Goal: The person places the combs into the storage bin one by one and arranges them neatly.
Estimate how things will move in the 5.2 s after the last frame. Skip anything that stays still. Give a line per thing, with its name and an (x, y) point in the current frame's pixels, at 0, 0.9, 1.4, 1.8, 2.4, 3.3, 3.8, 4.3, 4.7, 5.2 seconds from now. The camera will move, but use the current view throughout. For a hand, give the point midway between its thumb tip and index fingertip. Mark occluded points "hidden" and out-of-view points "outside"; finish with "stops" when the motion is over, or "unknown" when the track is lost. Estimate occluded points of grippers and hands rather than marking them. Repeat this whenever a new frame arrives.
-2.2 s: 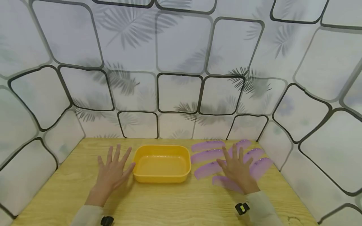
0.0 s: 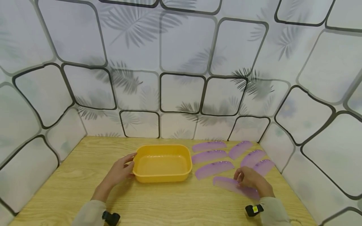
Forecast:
translucent purple comb: (236, 186) (239, 184) (238, 179) (232, 172) (222, 160) (206, 154) (200, 153) (193, 153) (188, 154) (181, 154)
right hand: (237, 183) (240, 179) (237, 173) (232, 166) (221, 155) (205, 149) (198, 148) (192, 148) (187, 150) (180, 149)

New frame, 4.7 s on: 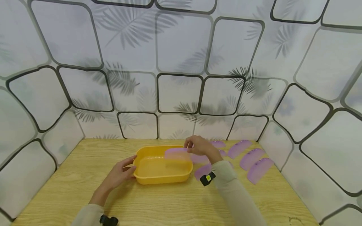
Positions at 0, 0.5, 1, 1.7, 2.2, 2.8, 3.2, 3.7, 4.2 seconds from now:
translucent purple comb: (187, 154) (179, 154) (170, 157) (165, 160) (165, 165) (163, 169) (162, 170) stops
right hand: (186, 150) (179, 149) (170, 152) (166, 154) (165, 160) (164, 164) (164, 165) stops

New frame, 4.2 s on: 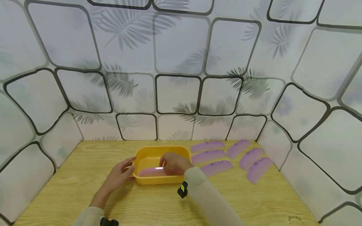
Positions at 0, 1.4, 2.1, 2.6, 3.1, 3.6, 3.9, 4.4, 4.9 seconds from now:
translucent purple comb: (213, 168) (213, 168) (213, 168) (213, 168) (213, 168) (213, 168) (204, 172) (205, 173) (206, 175)
right hand: (163, 168) (171, 160) (190, 154) (206, 159) (212, 163) (213, 164) (213, 165) stops

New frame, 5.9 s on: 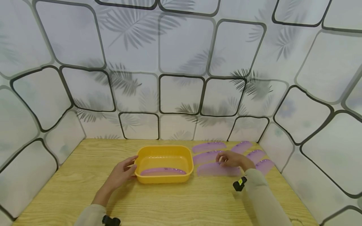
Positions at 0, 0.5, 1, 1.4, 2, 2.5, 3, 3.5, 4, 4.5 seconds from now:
translucent purple comb: (218, 169) (218, 165) (218, 155) (214, 151) (203, 151) (192, 151) (184, 152) (177, 152) (172, 153) (167, 156)
right hand: (219, 164) (219, 159) (218, 150) (215, 146) (203, 146) (194, 146) (185, 146) (179, 146) (173, 148) (167, 150)

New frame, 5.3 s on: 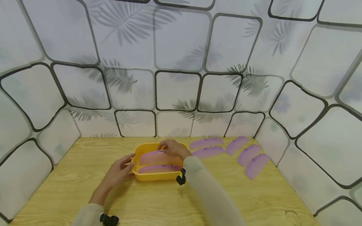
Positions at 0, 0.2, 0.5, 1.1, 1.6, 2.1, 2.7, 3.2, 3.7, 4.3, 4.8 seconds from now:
right hand: (161, 151) (161, 151) (161, 152) (162, 154) (162, 153) (165, 150) (170, 148) (182, 143) (193, 144) (199, 146) (203, 148)

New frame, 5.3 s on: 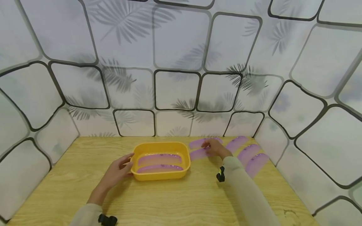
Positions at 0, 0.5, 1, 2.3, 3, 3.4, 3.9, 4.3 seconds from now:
translucent purple comb: (205, 153) (206, 153) (207, 154) (207, 152) (206, 149) (205, 146) (204, 142) (200, 139)
right hand: (204, 149) (205, 152) (206, 154) (207, 149) (205, 144) (205, 141) (205, 138) (200, 135)

